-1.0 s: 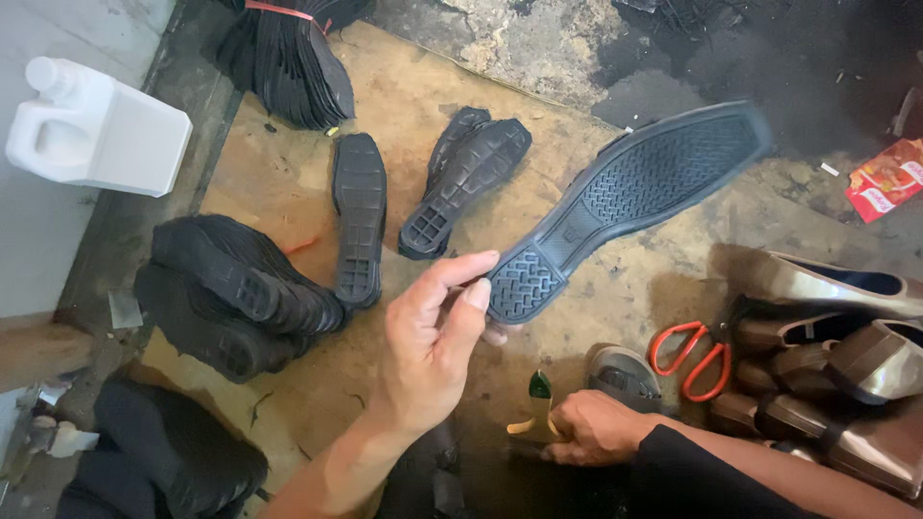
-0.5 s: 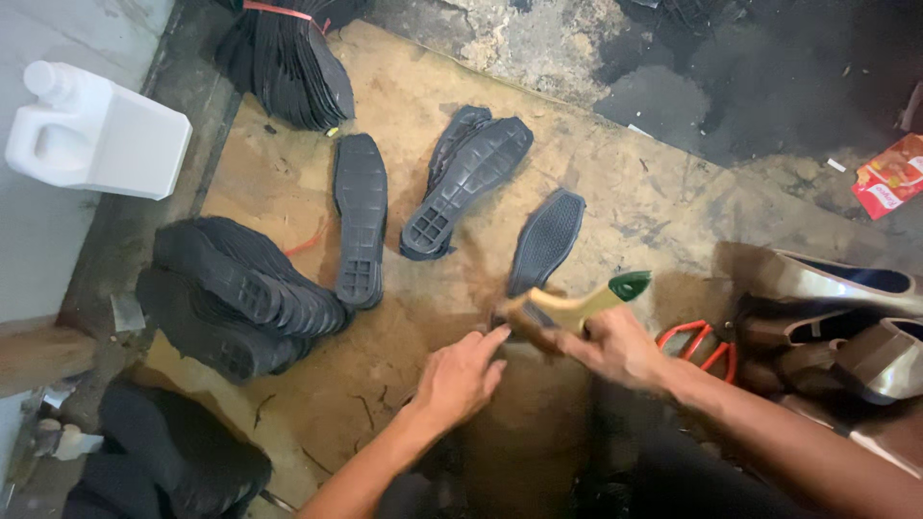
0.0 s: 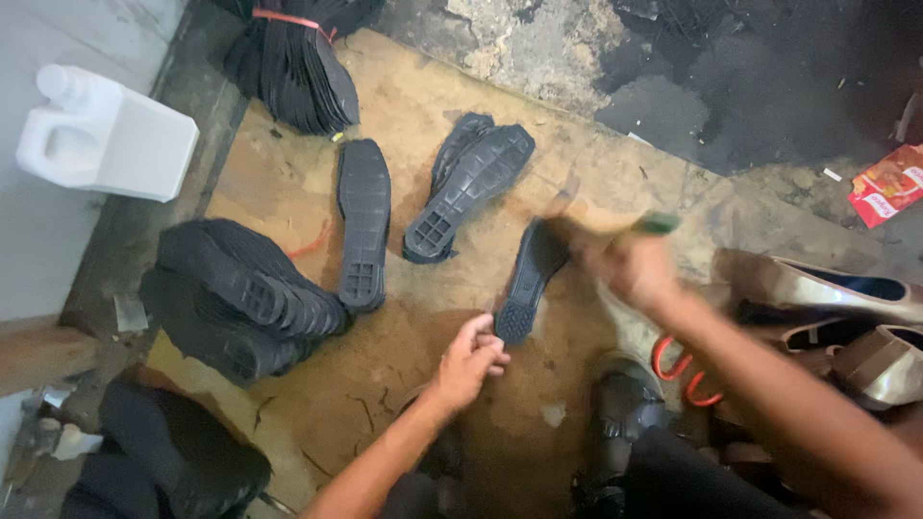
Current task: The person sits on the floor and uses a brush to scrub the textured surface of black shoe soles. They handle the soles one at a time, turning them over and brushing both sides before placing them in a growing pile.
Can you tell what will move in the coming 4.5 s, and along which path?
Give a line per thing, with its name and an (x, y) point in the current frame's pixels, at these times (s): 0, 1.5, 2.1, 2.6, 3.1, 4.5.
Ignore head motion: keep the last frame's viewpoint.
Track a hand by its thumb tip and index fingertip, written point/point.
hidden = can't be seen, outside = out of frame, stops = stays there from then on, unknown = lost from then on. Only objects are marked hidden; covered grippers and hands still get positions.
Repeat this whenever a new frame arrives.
black rubber shoe sole: (531, 277) (545, 257) (499, 258) (525, 314) (527, 317) (467, 187)
wooden brush with green-tipped handle: (603, 238) (634, 222) (553, 343) (619, 248) (603, 267) (568, 306)
left hand: (497, 345)/(495, 319) (528, 353)/(541, 315) (452, 281)/(454, 261) (478, 348)/(476, 324) (484, 348)/(483, 325) (381, 285)/(353, 276)
right hand: (584, 256)/(587, 253) (598, 235)/(604, 254) (542, 372)/(529, 353) (594, 279)/(590, 265) (597, 274)/(606, 264) (558, 338)/(579, 341)

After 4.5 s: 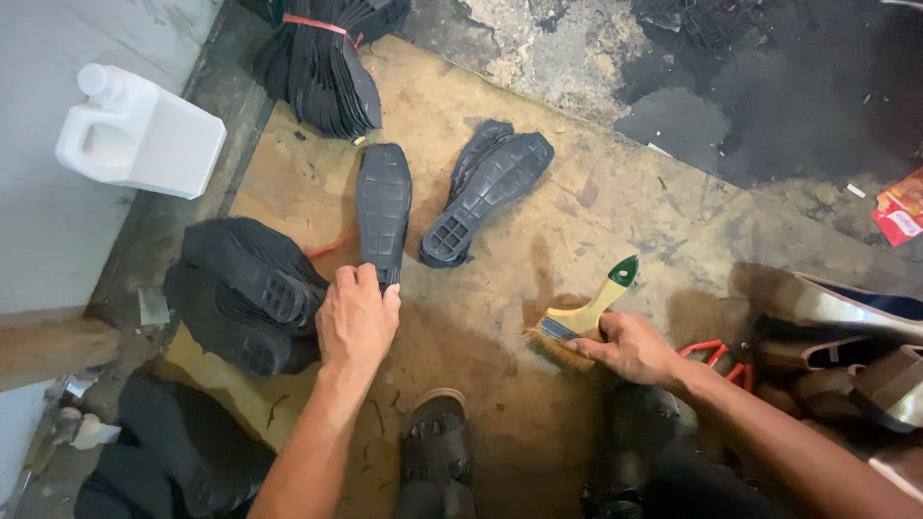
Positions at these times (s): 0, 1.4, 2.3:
black rubber shoe sole: (382, 219) (551, 270) (554, 268)
wooden brush with green-tipped handle: (583, 317) (679, 153) (579, 317)
left hand: (397, 290)/(369, 280) (524, 395)/(519, 366) (478, 335)/(489, 323)
right hand: (573, 349)/(593, 353) (637, 194)/(644, 195) (561, 364)/(575, 368)

